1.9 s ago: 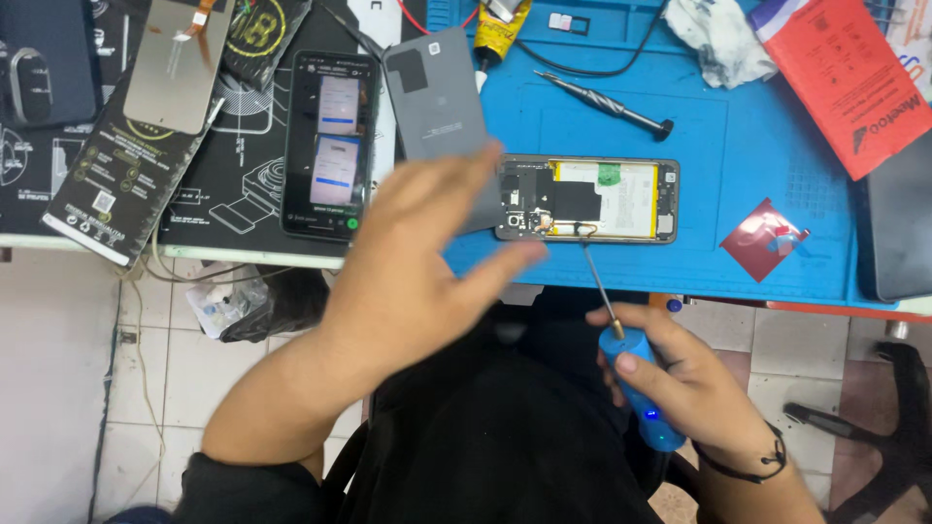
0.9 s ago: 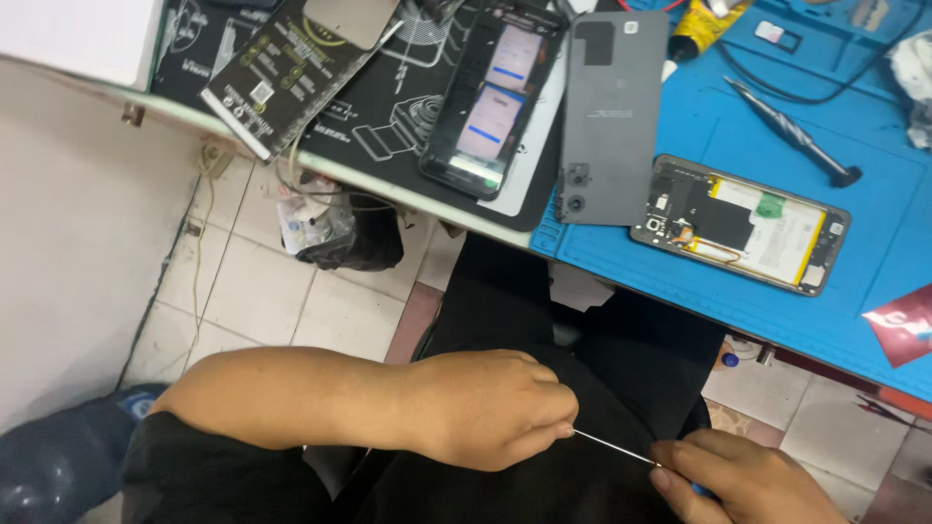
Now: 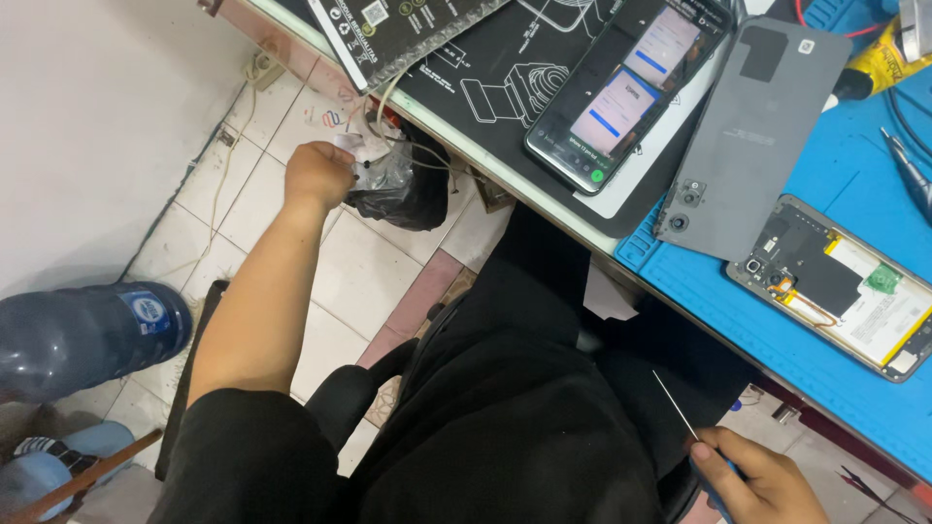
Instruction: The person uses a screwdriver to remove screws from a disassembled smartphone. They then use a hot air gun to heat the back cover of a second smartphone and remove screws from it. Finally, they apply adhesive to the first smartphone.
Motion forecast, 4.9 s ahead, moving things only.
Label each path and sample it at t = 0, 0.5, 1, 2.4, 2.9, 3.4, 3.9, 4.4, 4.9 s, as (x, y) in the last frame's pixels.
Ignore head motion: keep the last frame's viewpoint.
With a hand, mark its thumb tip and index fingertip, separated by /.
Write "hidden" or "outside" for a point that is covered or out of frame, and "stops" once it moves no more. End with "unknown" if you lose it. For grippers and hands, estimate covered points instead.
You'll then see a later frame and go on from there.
gray phone back cover: (753, 140) (753, 140) (753, 140) (737, 115) (739, 124) (753, 122) (743, 133) (765, 165) (756, 151)
blue electric rotary tool: (722, 475) (724, 480) (725, 485) (715, 500) (678, 467) (640, 433) stops
left hand: (353, 174)/(355, 162) (362, 172)/(357, 148) (360, 176)/(368, 157) (738, 155)/(723, 47) (689, 158)/(814, 106) (679, 130)/(843, 177) (664, 153)/(826, 198) (683, 187)/(835, 237) (664, 171)/(824, 225)
right hand: (690, 443)/(691, 451) (703, 441)/(697, 448) (707, 444)/(701, 447) (708, 503)/(709, 432) (680, 476)/(672, 384) (615, 453)/(629, 393) (607, 448)/(623, 387) (608, 444)/(628, 387) (608, 442)/(631, 389)

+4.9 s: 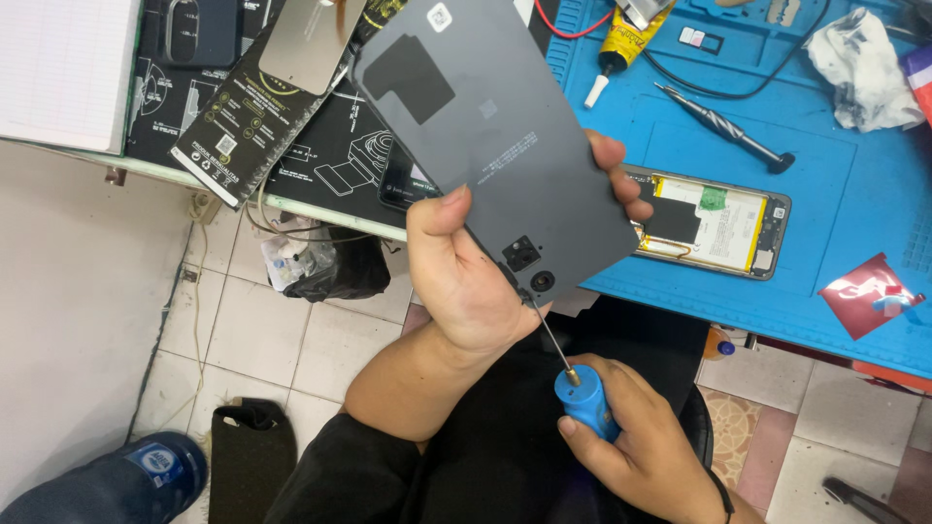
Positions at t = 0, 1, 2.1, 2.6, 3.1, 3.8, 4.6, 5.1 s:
gray phone back cover: (495, 148) (512, 156) (510, 167) (529, 175) (536, 189) (547, 211) (550, 223) (547, 225)
blue electric rotary tool: (585, 400) (586, 401) (580, 403) (578, 400) (579, 397) (579, 391) (578, 388) (630, 395)
left hand: (455, 183)/(575, 181) (472, 204)/(596, 200) (477, 217)/(600, 208) (498, 229)/(614, 226) (512, 245)/(619, 232) (464, 256)/(624, 233) (467, 256)/(626, 249) (548, 237)/(636, 220)
right hand: (562, 423)/(568, 367) (561, 420)/(572, 363) (556, 424)/(566, 368) (554, 420)/(566, 363) (553, 418)/(565, 358) (555, 416)/(563, 361) (557, 412)/(564, 358) (617, 409)/(597, 353)

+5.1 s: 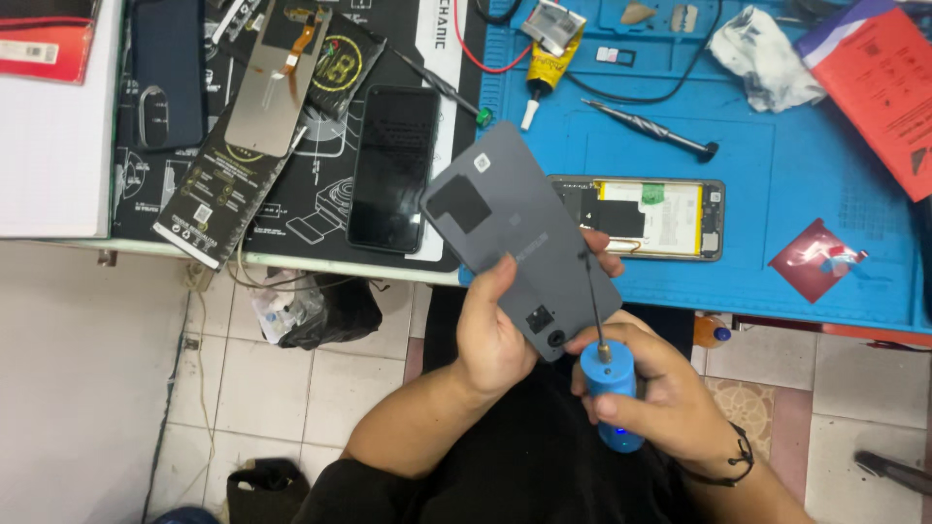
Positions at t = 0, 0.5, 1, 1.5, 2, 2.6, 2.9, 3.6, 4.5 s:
gray phone back cover: (521, 240) (494, 229) (509, 227) (503, 226) (512, 231) (539, 246) (539, 247) (564, 273) (564, 277)
blue electric rotary tool: (612, 387) (665, 355) (578, 386) (576, 383) (570, 387) (567, 391) stops
left hand: (503, 249)/(583, 222) (351, 223)/(449, 156) (355, 231)/(435, 155) (354, 246)/(431, 159) (368, 255)/(445, 177) (395, 261)/(481, 187) (392, 257)/(481, 186) (363, 280)/(546, 232) (378, 264)/(550, 231)
right hand: (601, 402)/(577, 353) (641, 368)/(636, 286) (556, 413)/(562, 343) (555, 403)/(563, 334) (549, 410)/(557, 349) (548, 412)/(555, 345) (549, 416)/(558, 354) (545, 419)/(554, 360) (547, 422)/(550, 346)

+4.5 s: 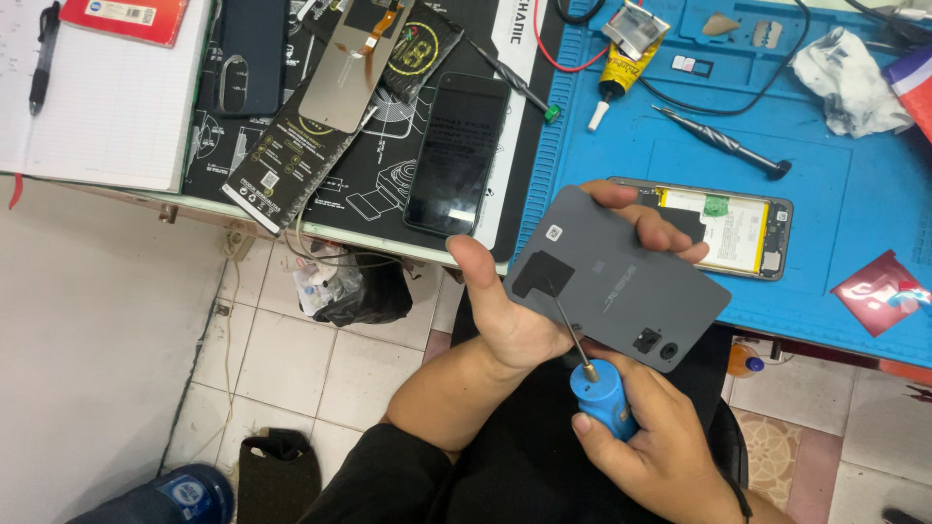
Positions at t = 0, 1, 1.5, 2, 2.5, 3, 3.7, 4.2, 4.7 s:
gray phone back cover: (617, 279) (556, 217) (512, 89) (517, 98) stops
blue electric rotary tool: (601, 397) (648, 394) (692, 399) (684, 432) (705, 470) (823, 424) (883, 170) outside outside
left hand: (440, 243)/(617, 228) (470, 174)/(529, 139) (461, 45)/outside (590, 382)/(576, 368) (494, 379)/(487, 376) (324, 283)/(324, 273) (331, 263)/(317, 264) (318, 289)/(304, 291) (351, 312)/(339, 294)
right hand: (580, 424)/(592, 348) (621, 403)/(631, 340) (671, 392)/(674, 332) (653, 452)/(641, 414) (679, 470)/(688, 465) (771, 405)/(771, 409) unknown

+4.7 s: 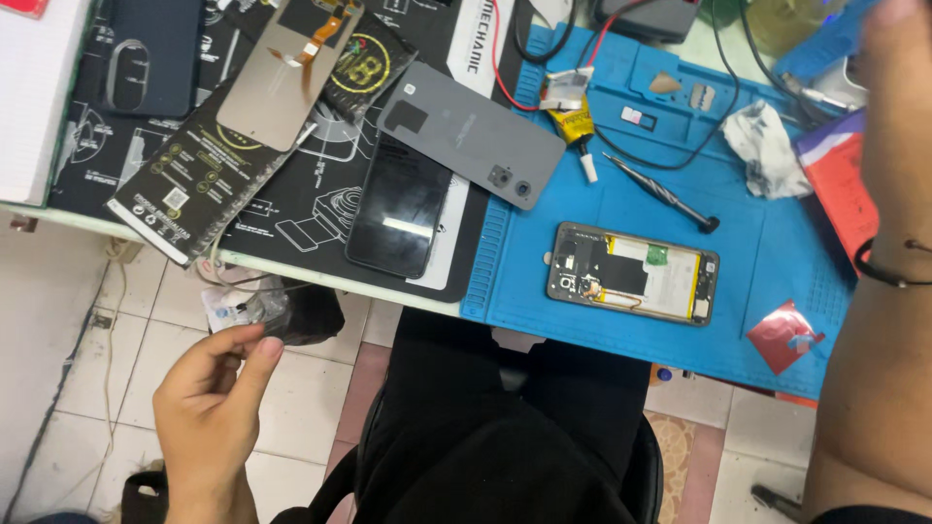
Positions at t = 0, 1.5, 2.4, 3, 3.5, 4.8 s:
yellow glue tube: (571, 114) (700, 130) (597, 437) (672, 468) (640, 274) (612, 271)
left hand: (274, 351)/(260, 329) (491, 471)/(491, 438) (576, 469)/(589, 432) (545, 411)/(544, 420) (500, 232)/(512, 244) (517, 252)/(517, 264)
right hand: (830, 65)/(864, 36) (736, 114)/(730, 123) (598, 452)/(596, 390) (647, 476)/(648, 427) (611, 301)/(631, 257) (585, 292)/(604, 266)

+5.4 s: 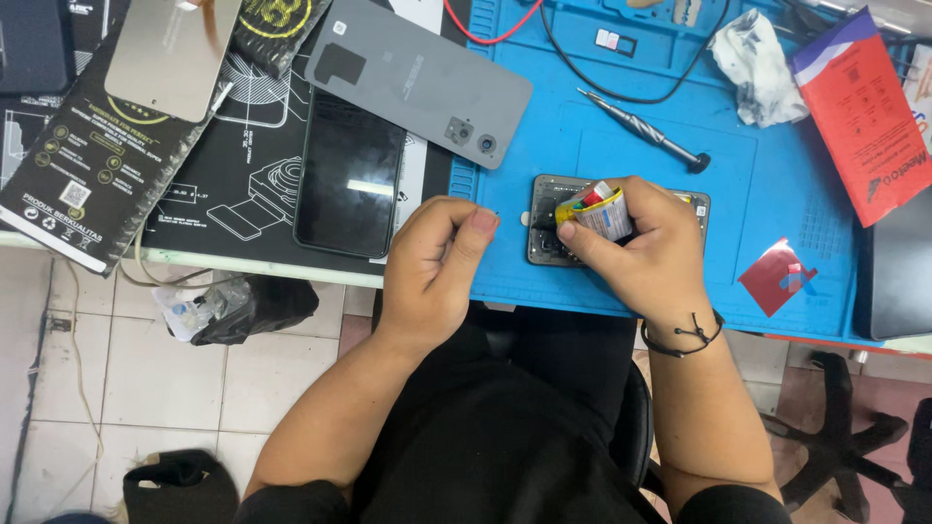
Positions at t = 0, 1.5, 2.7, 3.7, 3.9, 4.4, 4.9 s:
yellow glue tube: (597, 214) (603, 178) (657, 165) (716, 173) (728, 175) (757, 182) (769, 193)
left hand: (488, 221)/(489, 227) (485, 224)/(487, 231) (475, 227)/(480, 235) (458, 225)/(467, 230) (457, 225)/(465, 231) (451, 224)/(460, 230) (447, 224)/(456, 230)
right hand: (565, 230)/(588, 207) (570, 185)/(597, 177) (621, 180)/(651, 174) (678, 191)/(708, 187) (692, 194)/(724, 193) (721, 198)/(752, 202) (731, 206)/(766, 213)

